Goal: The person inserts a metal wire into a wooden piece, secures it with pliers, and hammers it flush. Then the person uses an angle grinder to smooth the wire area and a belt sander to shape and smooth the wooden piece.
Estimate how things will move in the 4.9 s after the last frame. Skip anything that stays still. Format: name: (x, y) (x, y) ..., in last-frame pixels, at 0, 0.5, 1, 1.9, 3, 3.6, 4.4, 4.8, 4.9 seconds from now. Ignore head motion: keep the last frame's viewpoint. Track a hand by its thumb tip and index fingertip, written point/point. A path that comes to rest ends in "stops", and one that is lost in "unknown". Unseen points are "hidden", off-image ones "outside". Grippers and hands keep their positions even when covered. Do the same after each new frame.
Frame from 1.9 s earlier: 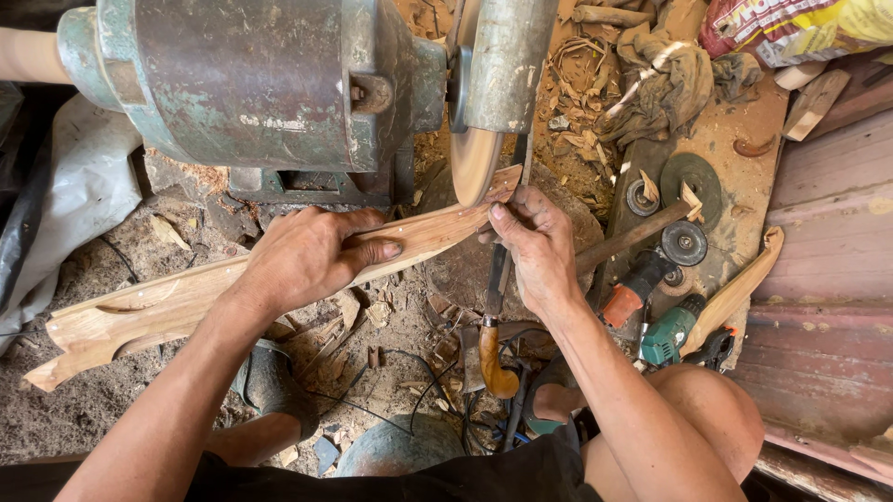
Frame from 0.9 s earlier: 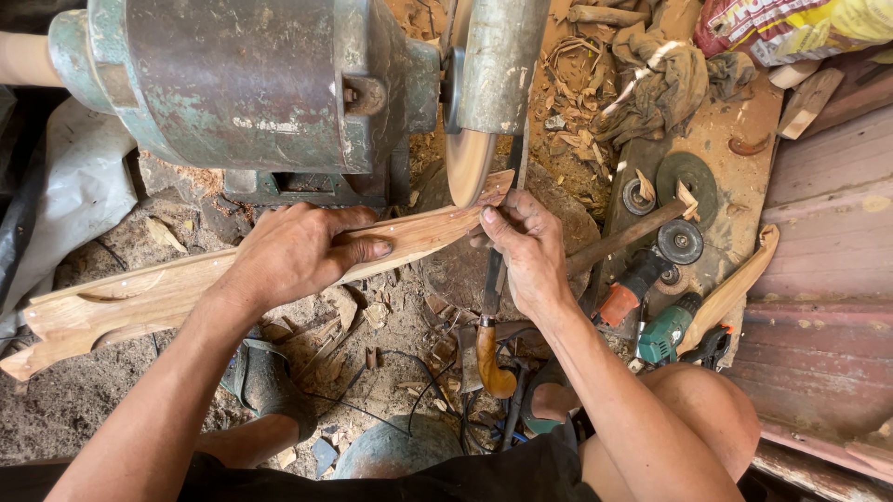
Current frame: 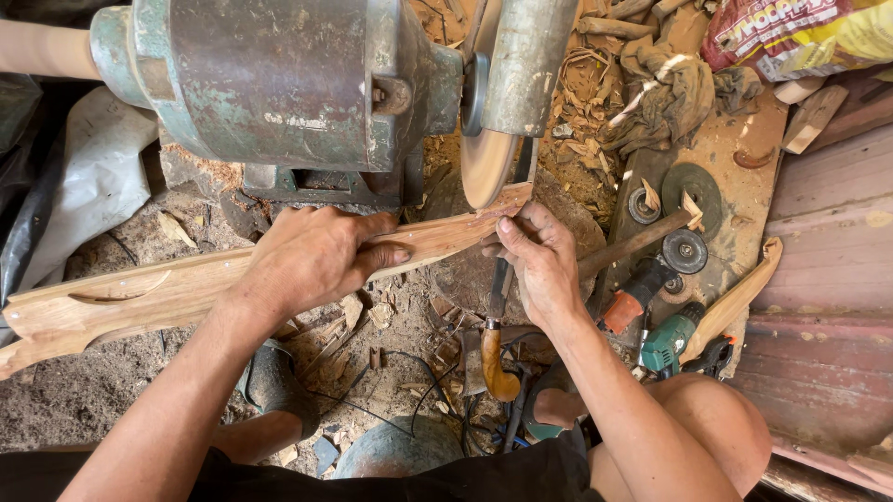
long carved wooden knife sheath: (254, 276) (268, 273) (272, 275) (202, 349) (299, 292) (189, 276) (714, 109) (632, 75) (612, 69)
left hand: (406, 257)/(387, 237) (408, 249)/(391, 225) (407, 249)/(390, 225) (380, 324)/(369, 290) (412, 263)/(406, 238) (399, 403)/(419, 378) (465, 356)/(476, 340) (485, 295)/(487, 296) (480, 278)/(483, 281)
right hand: (504, 223)/(497, 210) (505, 214)/(498, 203) (506, 211)/(498, 200) (502, 302)/(490, 282) (515, 222)/(505, 206) (533, 442)/(456, 388) (580, 269)/(572, 253) (576, 172)/(569, 166) (568, 158)/(556, 153)

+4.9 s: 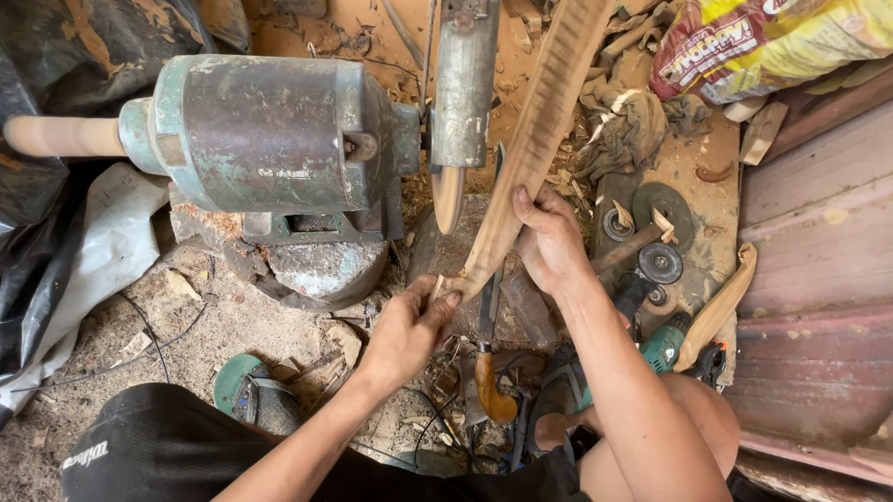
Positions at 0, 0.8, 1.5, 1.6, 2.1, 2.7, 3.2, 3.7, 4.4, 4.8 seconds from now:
long carved wooden knife sheath: (544, 119) (503, 125) (498, 138) (496, 139) (492, 143) (485, 156) (540, 125) (509, 115) (501, 127) (498, 128)
left hand: (452, 301)/(457, 305) (450, 269)/(454, 277) (450, 267)/(454, 274) (450, 268)/(453, 276) (448, 278)/(448, 289) (445, 323)/(450, 331) (433, 322)/(438, 321) (443, 270)/(446, 279) (447, 262)/(446, 275) (447, 262)/(451, 269)
right hand: (520, 193)/(511, 189) (489, 172)/(481, 158) (488, 174)/(480, 155) (486, 177)/(481, 158) (479, 188)/(471, 169) (472, 228)/(467, 211) (501, 220)/(493, 195) (489, 185)/(489, 153) (491, 175)/(492, 149) (482, 175)/(481, 146)

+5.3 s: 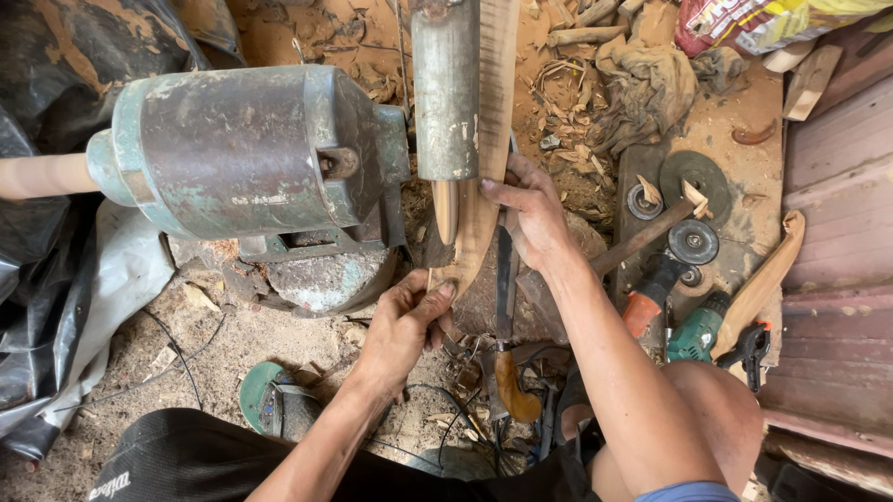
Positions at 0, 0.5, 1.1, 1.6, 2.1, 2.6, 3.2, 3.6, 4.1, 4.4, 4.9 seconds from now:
long carved wooden knife sheath: (493, 123) (484, 122) (480, 123) (475, 142) (496, 150) (573, 136) (501, 124) (482, 128) (478, 137) (477, 152) (473, 197)
left hand: (448, 288)/(454, 298) (447, 281)/(450, 291) (448, 277)/(455, 284) (444, 298)/(450, 308) (446, 362)/(452, 351) (450, 354)/(450, 349) (474, 301)/(478, 298) (465, 276)/(467, 277) (463, 283)/(462, 288) (464, 304)/(464, 308) (466, 348)/(464, 350)
right hand: (486, 186)/(484, 161) (480, 186)/(472, 161) (475, 179)/(471, 146) (469, 202)/(471, 167) (491, 233)/(474, 228) (543, 212)/(506, 193) (495, 175)/(494, 145) (473, 156)/(464, 136) (472, 163)/(471, 135) (466, 187)/(478, 153) (463, 228)/(486, 194)

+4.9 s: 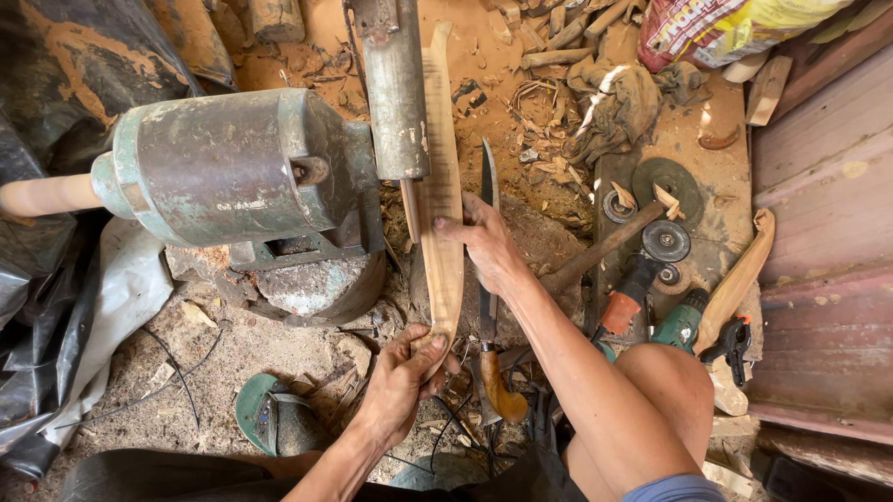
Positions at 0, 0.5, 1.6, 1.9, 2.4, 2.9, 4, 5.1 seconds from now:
long carved wooden knife sheath: (444, 195) (444, 242) (515, 159) (463, 142) (442, 163) (445, 206) (496, 313) (444, 165)
left hand: (442, 337)/(441, 340) (448, 397)/(451, 398) (481, 366)/(485, 363) (463, 305)/(464, 304) (443, 284)/(440, 291) (453, 353)/(451, 357) (497, 475)/(504, 465) (468, 247)/(493, 276)
right hand: (437, 225)/(461, 194) (445, 276)/(471, 240) (515, 151)/(504, 157) (463, 122)/(462, 113) (430, 122)/(422, 102) (442, 187)/(464, 157) (520, 259)/(516, 205) (443, 156)/(440, 143)

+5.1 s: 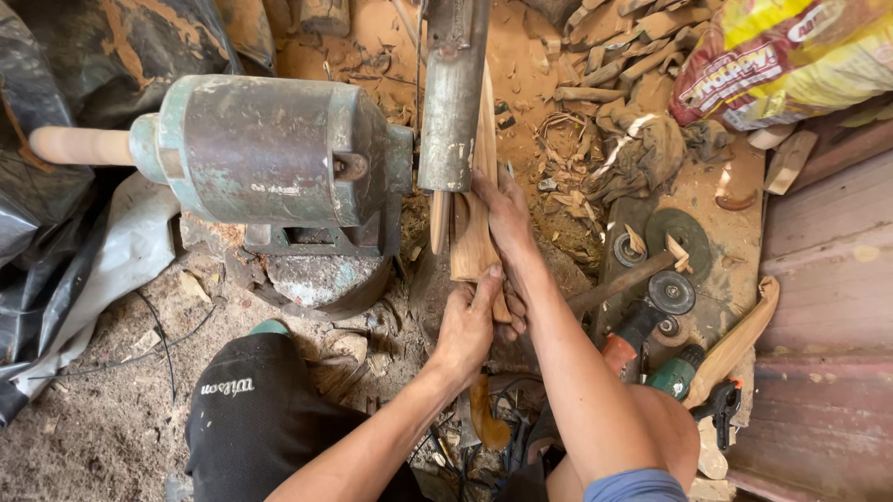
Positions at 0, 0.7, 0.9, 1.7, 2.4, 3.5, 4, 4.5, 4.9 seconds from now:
long carved wooden knife sheath: (480, 188) (485, 179) (488, 179) (474, 196) (470, 236) (471, 210) (476, 199) (484, 186) (486, 183)
left hand: (491, 272)/(510, 305) (491, 245)/(508, 276) (491, 246)/(510, 267) (486, 271)/(506, 300) (488, 317)/(513, 350) (483, 278)/(506, 308) (486, 264)/(506, 293) (486, 247)/(506, 275) (488, 245)/(507, 268)
right hand: (478, 178)/(476, 165) (486, 163)/(493, 149) (485, 162)/(483, 146) (477, 186)/(490, 167) (465, 220)/(491, 203) (475, 191)/(478, 168) (480, 175)/(484, 159) (485, 165)/(480, 148) (484, 159)/(478, 144)

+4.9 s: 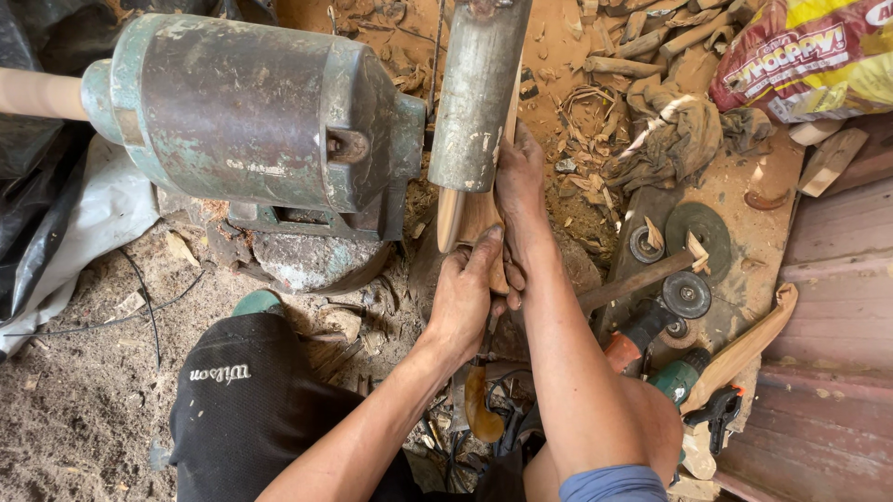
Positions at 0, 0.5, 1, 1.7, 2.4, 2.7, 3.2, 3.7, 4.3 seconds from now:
long carved wooden knife sheath: (498, 160) (498, 161) (479, 193) (472, 231) (538, 213) (551, 222) (533, 265) (552, 255) (559, 264)
left hand: (495, 234)/(515, 262) (493, 234)/(513, 265) (487, 269)/(508, 300) (487, 331)/(514, 361) (510, 383)/(499, 366) (518, 384)/(501, 365) (563, 379)/(586, 408) outside outside
right hand: (496, 130)/(491, 112) (494, 133)/(497, 113) (484, 168)/(496, 146) (466, 213)/(501, 192) (551, 236)/(511, 233) (568, 236)/(518, 209) (548, 211)/(524, 228) (566, 228)/(537, 234) (575, 231)/(546, 242)

